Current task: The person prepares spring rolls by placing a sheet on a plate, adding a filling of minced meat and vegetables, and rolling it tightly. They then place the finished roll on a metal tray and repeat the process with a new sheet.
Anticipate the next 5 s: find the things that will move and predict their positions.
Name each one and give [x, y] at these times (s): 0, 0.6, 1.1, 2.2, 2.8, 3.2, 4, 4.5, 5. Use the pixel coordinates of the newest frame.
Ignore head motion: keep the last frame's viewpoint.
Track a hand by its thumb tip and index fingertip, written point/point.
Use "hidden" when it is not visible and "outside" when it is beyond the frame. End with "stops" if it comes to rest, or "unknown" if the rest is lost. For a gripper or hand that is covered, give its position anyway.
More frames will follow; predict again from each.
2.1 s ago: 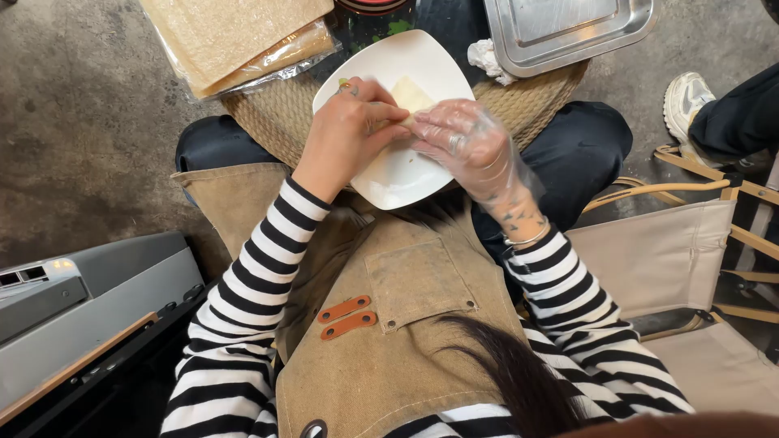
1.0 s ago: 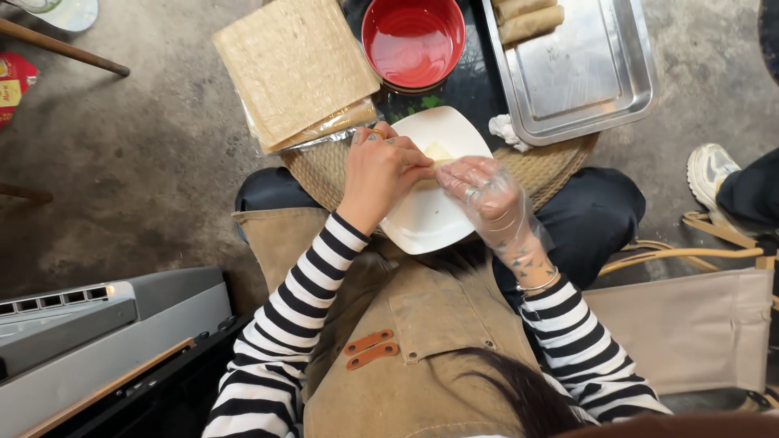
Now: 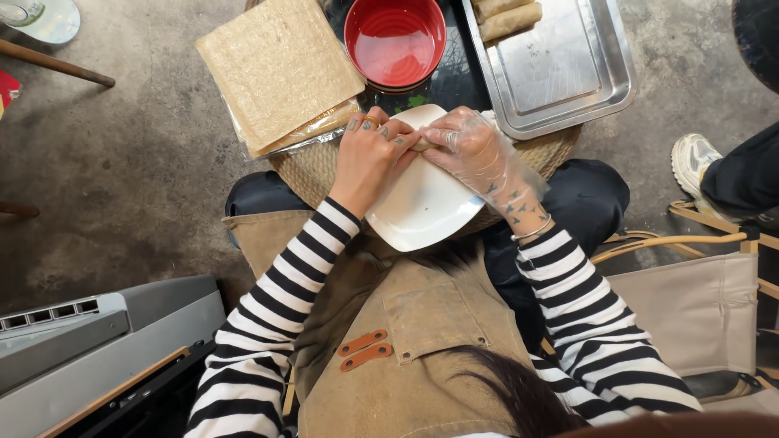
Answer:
rolled spring roll: [421, 140] [438, 146] [452, 159] outside outside outside outside outside hidden
rolled spring roll: [510, 22] [510, 22] [510, 22] [510, 22] [510, 22] [510, 22] [508, 24] [519, 62] [443, 198]
left hand: [419, 148]/[417, 138] [442, 165]/[432, 148] [446, 174]/[449, 164] [305, 219]/[312, 207] [306, 220]/[315, 208] [305, 223]/[316, 209] [305, 224]/[316, 211] [305, 226]/[314, 212] [420, 217]/[414, 183]
right hand: [419, 152]/[424, 136] [432, 162]/[436, 140] [457, 166]/[449, 154] outside outside outside [510, 27]/[523, 4] [519, 67]/[530, 47] [444, 206]/[437, 208]

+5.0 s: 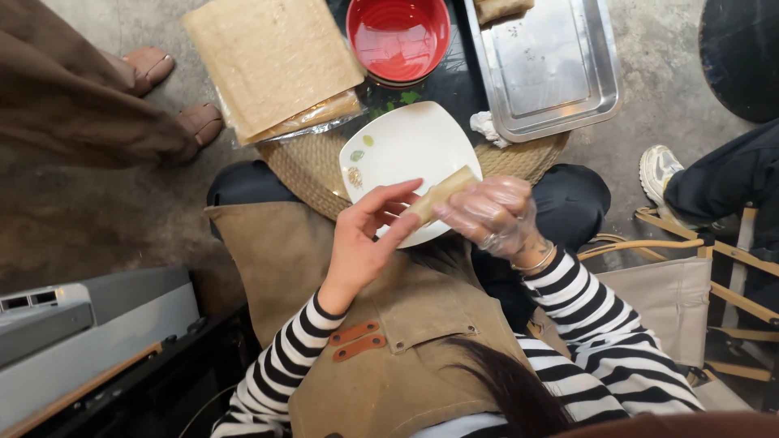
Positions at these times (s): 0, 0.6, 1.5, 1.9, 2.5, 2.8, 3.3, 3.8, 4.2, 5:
rolled spring roll: [441, 197] [413, 205] [408, 191] [407, 177] [416, 184] [417, 181] [409, 188] [412, 185] [412, 180] [408, 177]
left hand: [421, 217]/[416, 181] [411, 219]/[403, 195] [398, 204]/[410, 189] [408, 199]/[404, 177] [410, 203]/[407, 182] [404, 190]/[400, 185] [400, 174]/[376, 142] [412, 208]/[411, 205] [413, 190]/[409, 195] [410, 200]/[406, 189]
right hand: [444, 206]/[438, 208] [406, 195]/[415, 189] [456, 188]/[449, 188] [427, 188]/[437, 154] [420, 154]/[432, 171] [447, 166]/[464, 159] [425, 206]/[424, 201] [423, 207]/[423, 199] [420, 192]/[424, 184] [418, 193]/[422, 184]

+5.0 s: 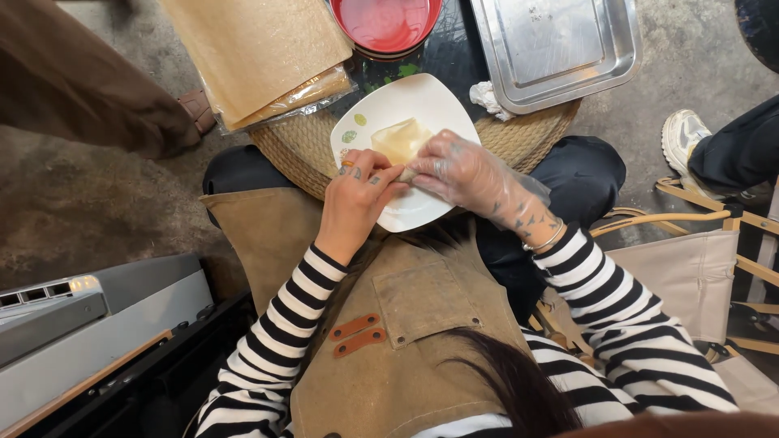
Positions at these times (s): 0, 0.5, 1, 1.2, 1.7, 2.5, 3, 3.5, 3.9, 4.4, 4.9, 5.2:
rolled spring roll: [403, 158] [398, 155] [394, 154] [395, 153] [400, 148] [401, 140] [402, 135] [410, 129] [409, 124] [423, 114] [448, 125] [476, 113]
left hand: [404, 182]/[399, 171] [401, 171]/[400, 165] [402, 174]/[390, 141] [400, 171]/[395, 153] [397, 155]/[395, 154] [393, 152]/[389, 143] [396, 151]/[397, 128] [403, 132]/[405, 131] [408, 128]/[403, 119] [420, 132]/[415, 118] [444, 136]/[453, 139] [445, 142]/[453, 128]
right hand: [411, 174]/[415, 165] [409, 176]/[411, 157] [406, 167]/[405, 163] [407, 165]/[403, 157] [406, 175]/[412, 160] [408, 155]/[412, 137] [404, 146]/[403, 139] [411, 145]/[419, 139] [409, 124]/[418, 124] [416, 122]/[422, 94] [447, 138]/[442, 115] [473, 123]/[468, 100]

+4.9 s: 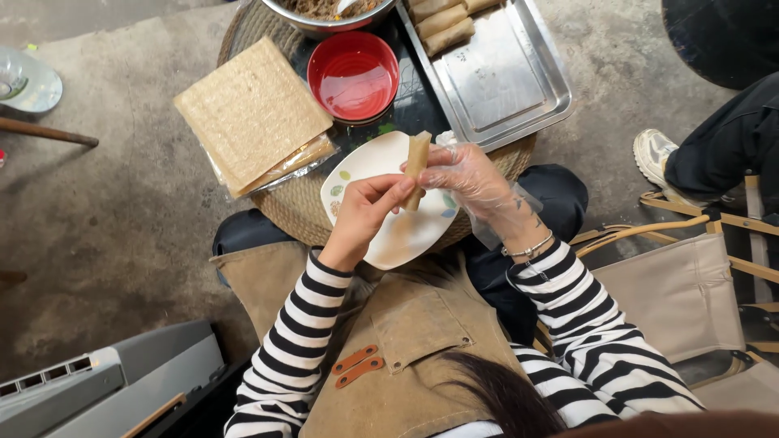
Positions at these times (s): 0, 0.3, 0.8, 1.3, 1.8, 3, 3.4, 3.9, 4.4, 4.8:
rolled spring roll: [415, 170] [437, 155] [510, 14] [495, 1] outside [505, 34] [495, 11] [489, 6] stops
left hand: [411, 179]/[420, 181] [410, 184]/[417, 172] [284, 259]/[277, 249] [287, 254]/[283, 245] [288, 257]/[283, 248] [296, 323]/[302, 312] [290, 281]/[299, 272] [293, 275]/[301, 266] stops
right hand: [416, 181]/[411, 163] [432, 166]/[427, 149] [519, 26]/[517, 16] [483, 11]/[491, 13] [516, 8]/[509, 3] [525, 29]/[528, 21] [498, 5]/[497, 1] [489, 21]/[492, 12] [496, 14]/[495, 8] [497, 17]/[491, 5]

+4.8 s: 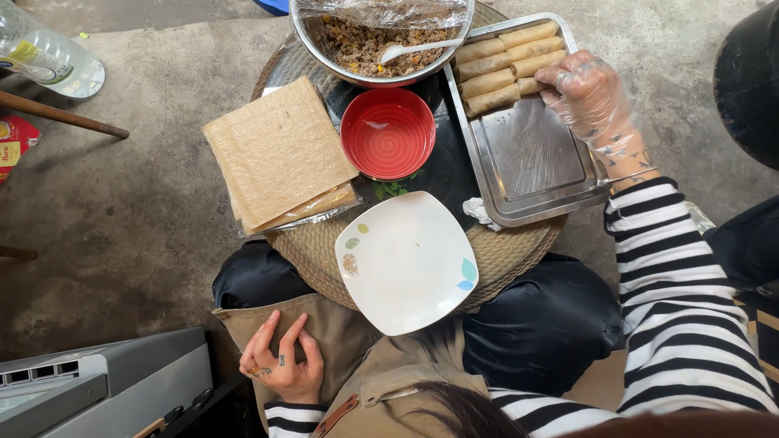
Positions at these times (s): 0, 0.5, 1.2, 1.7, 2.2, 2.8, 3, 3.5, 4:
rolled spring roll: [542, 83] [542, 84] [543, 84] [535, 99] stops
thin translucent rice paper sheet: [280, 155] [280, 155] [280, 155] [280, 155] [281, 144] [289, 146] [293, 147] [201, 126] [263, 233]
thin translucent rice paper sheet: hidden hidden hidden hidden hidden hidden hidden [192, 133] [250, 246]
left hand: [291, 327]/[303, 317] [291, 328]/[302, 318] [290, 329]/[302, 320] [284, 324]/[286, 317] [316, 204]/[302, 201] [300, 184]/[296, 185] [279, 172]/[276, 173] [154, 165]/[167, 146] [141, 280]/[198, 205]
right hand: [545, 85]/[541, 73] [542, 84]/[540, 79] [554, 82]/[552, 82] [540, 103]/[547, 94] [438, 229]/[439, 224] [399, 250]/[397, 249] [338, 249]/[316, 229] [317, 222]/[312, 193] [301, 220]/[312, 161]

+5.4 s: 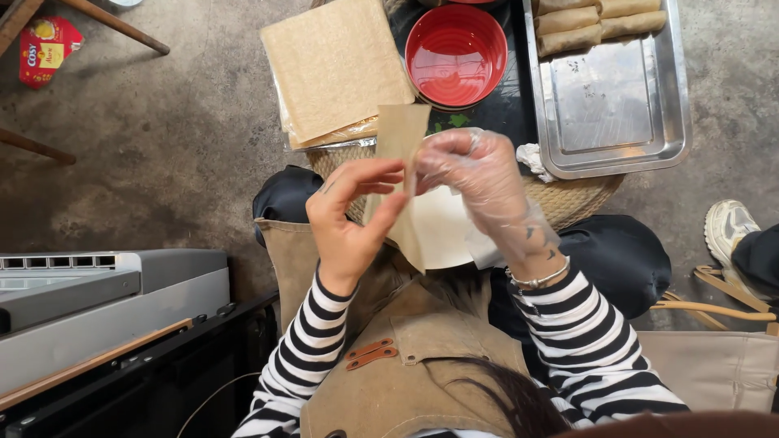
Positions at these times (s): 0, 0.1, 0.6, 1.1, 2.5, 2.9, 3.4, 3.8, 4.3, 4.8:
thin translucent rice paper sheet: [405, 183] [401, 183] [404, 166] [397, 150] [494, 181] [451, 223] [454, 203] [450, 199] stops
thin translucent rice paper sheet: [396, 170] [389, 170] [352, 160] [283, 146] [335, 69] stops
left hand: [403, 188]/[396, 161] [413, 181]/[396, 161] [336, 153]/[343, 155] [227, 156]/[237, 145] [409, 162]/[456, 140] [386, 166]/[456, 154] [403, 192]/[391, 143] [391, 178]/[367, 145] [384, 183]/[367, 156] [353, 194]/[348, 177]
right hand: [413, 159]/[422, 154] [405, 166]/[415, 160] [416, 158]/[421, 156] [448, 157]/[451, 155] [460, 256]/[463, 255] [544, 215]/[557, 172] [504, 192]/[530, 169] [501, 198]/[544, 163] [502, 120]/[512, 93] [470, 49]/[450, 46]

